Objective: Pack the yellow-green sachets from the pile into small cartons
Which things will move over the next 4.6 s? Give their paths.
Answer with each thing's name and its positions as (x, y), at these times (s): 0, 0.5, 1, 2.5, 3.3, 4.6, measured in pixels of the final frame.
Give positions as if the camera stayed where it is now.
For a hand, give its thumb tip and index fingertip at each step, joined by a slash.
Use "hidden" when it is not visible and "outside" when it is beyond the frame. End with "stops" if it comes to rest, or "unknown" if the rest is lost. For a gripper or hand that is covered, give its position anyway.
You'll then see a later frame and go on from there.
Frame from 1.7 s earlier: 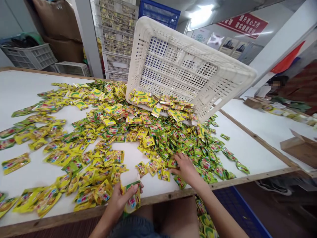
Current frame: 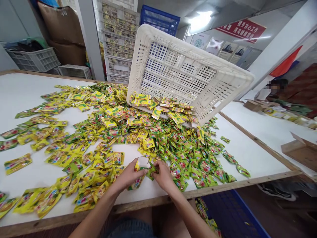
small yellow-green carton: (140, 173) (141, 175) (146, 179) (146, 182) (147, 183) (144, 186)
bunch of yellow-green sachets: (154, 169) (156, 163) (158, 161) (148, 172) hidden hidden
left hand: (147, 169)/(148, 159) (150, 172)/(151, 169) (159, 177)/(157, 177) (158, 181)/(155, 175) (149, 178)/(146, 167) (145, 177)/(146, 177)
right hand: (154, 173)/(155, 167) (154, 169)/(156, 161) (161, 164)/(158, 160) (152, 170)/(150, 170) (154, 177)/(155, 171) (149, 177)/(147, 176)

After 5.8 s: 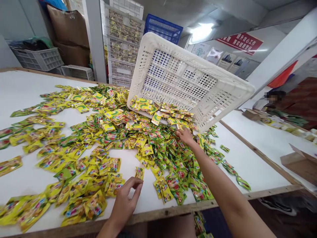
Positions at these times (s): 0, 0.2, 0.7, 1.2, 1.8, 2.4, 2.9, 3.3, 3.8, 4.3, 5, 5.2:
small yellow-green carton: (178, 126) (181, 126) (146, 176) (124, 197) (127, 194) (155, 200) (157, 203) (153, 201) (152, 200) (151, 198) (146, 199) (146, 199)
bunch of yellow-green sachets: hidden hidden hidden (138, 173) (182, 182) (175, 184) (169, 183) (164, 182) (162, 186) (160, 177) (150, 181) hidden
left hand: (141, 186)/(143, 184) (140, 185)/(142, 184) (139, 188)/(134, 171) (129, 195)/(127, 184) (134, 190)/(133, 181) (154, 198)/(153, 191) (156, 192)/(158, 185) (154, 197)/(156, 192) (154, 198)/(154, 191) (155, 194)/(155, 195) (153, 191)/(153, 189) (152, 191)/(152, 184)
right hand: (178, 131)/(178, 129) (177, 131)/(178, 130) (160, 170)/(154, 166) (140, 176)/(136, 165) (180, 183)/(183, 174) (176, 185)/(177, 183) unknown

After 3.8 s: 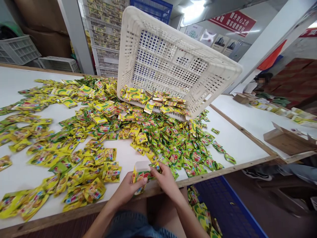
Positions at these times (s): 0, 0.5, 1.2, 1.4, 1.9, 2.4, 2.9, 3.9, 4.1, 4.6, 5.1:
small yellow-green carton: (141, 177) (141, 175) (138, 176) (139, 175) (137, 175) (135, 179) (135, 179) hidden hidden hidden hidden
small yellow-green carton: (193, 127) (193, 127) (193, 127) (193, 127) (193, 127) (193, 127) (193, 127) (193, 127) (199, 130) (136, 182) (129, 175)
bunch of yellow-green sachets: (155, 167) (151, 160) (143, 164) hidden hidden hidden hidden hidden hidden hidden hidden
left hand: (147, 178)/(149, 172) (149, 175)/(149, 176) (146, 172)/(147, 171) (146, 172)/(147, 167) (137, 171)/(132, 163) (135, 171)/(137, 166) (135, 168)/(137, 167) (134, 171)/(135, 169) (134, 171)/(135, 168) (143, 183)/(147, 178) (138, 175)/(140, 169)
right hand: (150, 166)/(149, 163) (155, 158)/(152, 159) (145, 164)/(144, 159) (144, 166)/(144, 170) (144, 170)/(144, 165) (141, 168)/(138, 166) (140, 166)/(138, 167) (192, 137)/(191, 134) (198, 134)/(198, 128) (151, 174)/(148, 175) (163, 173)/(162, 170)

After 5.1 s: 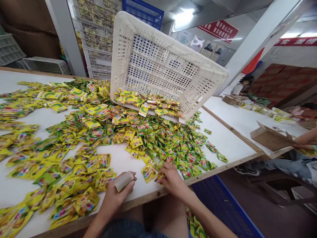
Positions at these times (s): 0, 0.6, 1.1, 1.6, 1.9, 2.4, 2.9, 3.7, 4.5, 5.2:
small yellow-green carton: (124, 182) (125, 182) (132, 184) (134, 181) (135, 181) (132, 181) (130, 185) (130, 187) (134, 188) hidden
bunch of yellow-green sachets: (160, 175) (161, 166) (149, 169) (146, 165) (140, 169) hidden hidden hidden hidden hidden
left hand: (134, 182)/(136, 175) (134, 182)/(136, 175) (142, 181)/(146, 173) (147, 175)/(145, 171) (147, 177)/(146, 169) (144, 179)/(141, 164) (135, 179)/(130, 168) (133, 180)/(135, 179) (130, 187)/(132, 176) (127, 183)/(129, 178)
right hand: (159, 177)/(159, 174) (159, 167)/(163, 166) (146, 173)/(149, 164) (149, 162)/(146, 162) (144, 166)/(138, 166) (138, 176)/(134, 179) (135, 177)/(135, 176) (137, 181)/(135, 177) (145, 183)/(140, 179) (142, 129)/(143, 124)

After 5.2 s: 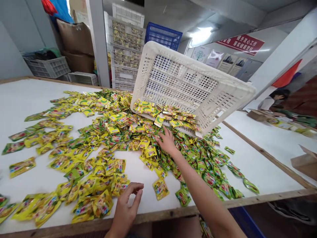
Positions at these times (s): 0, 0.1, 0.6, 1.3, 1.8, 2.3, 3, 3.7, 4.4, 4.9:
small yellow-green carton: (159, 121) (159, 121) (140, 179) (138, 191) (147, 200) (142, 189) (149, 191) (144, 192) (148, 195) (145, 192)
bunch of yellow-green sachets: hidden hidden hidden (175, 162) (159, 185) (172, 177) (162, 187) (158, 191) (161, 187) (168, 174)
left hand: (142, 193)/(144, 188) (142, 192)/(144, 188) (141, 192)/(132, 174) (145, 194)/(144, 185) (151, 199)/(153, 193) (148, 190)/(150, 184) (155, 192)/(155, 188) (151, 189)/(153, 187) (153, 195)/(156, 192) (154, 195)/(153, 199)
right hand: (158, 139)/(158, 134) (157, 134)/(157, 130) (156, 178)/(150, 170) (174, 162)/(176, 162) (163, 181)/(161, 181) (171, 179)/(170, 178) (161, 186)/(163, 184) (156, 188)/(157, 190) (159, 184)/(157, 185) (169, 174)/(167, 170)

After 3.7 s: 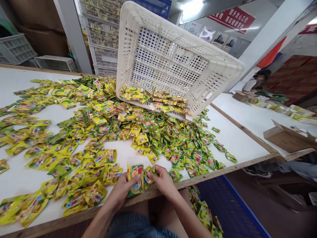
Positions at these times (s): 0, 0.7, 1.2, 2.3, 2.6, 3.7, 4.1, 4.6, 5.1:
bunch of yellow-green sachets: (150, 175) (152, 171) (158, 159) (142, 164) (141, 162) hidden hidden hidden hidden
left hand: (142, 174)/(145, 172) (144, 179)/(148, 176) (145, 179)/(144, 183) (150, 183)/(147, 184) (149, 180)/(146, 181) (138, 173)/(135, 163) (134, 174)/(134, 171) stops
right hand: (147, 173)/(149, 174) (150, 169)/(149, 169) (159, 158)/(157, 155) (148, 160)/(143, 162) (145, 160)/(143, 156) (146, 169)/(142, 169) (142, 167)/(139, 162) (138, 169)/(135, 170) (137, 173)/(134, 170)

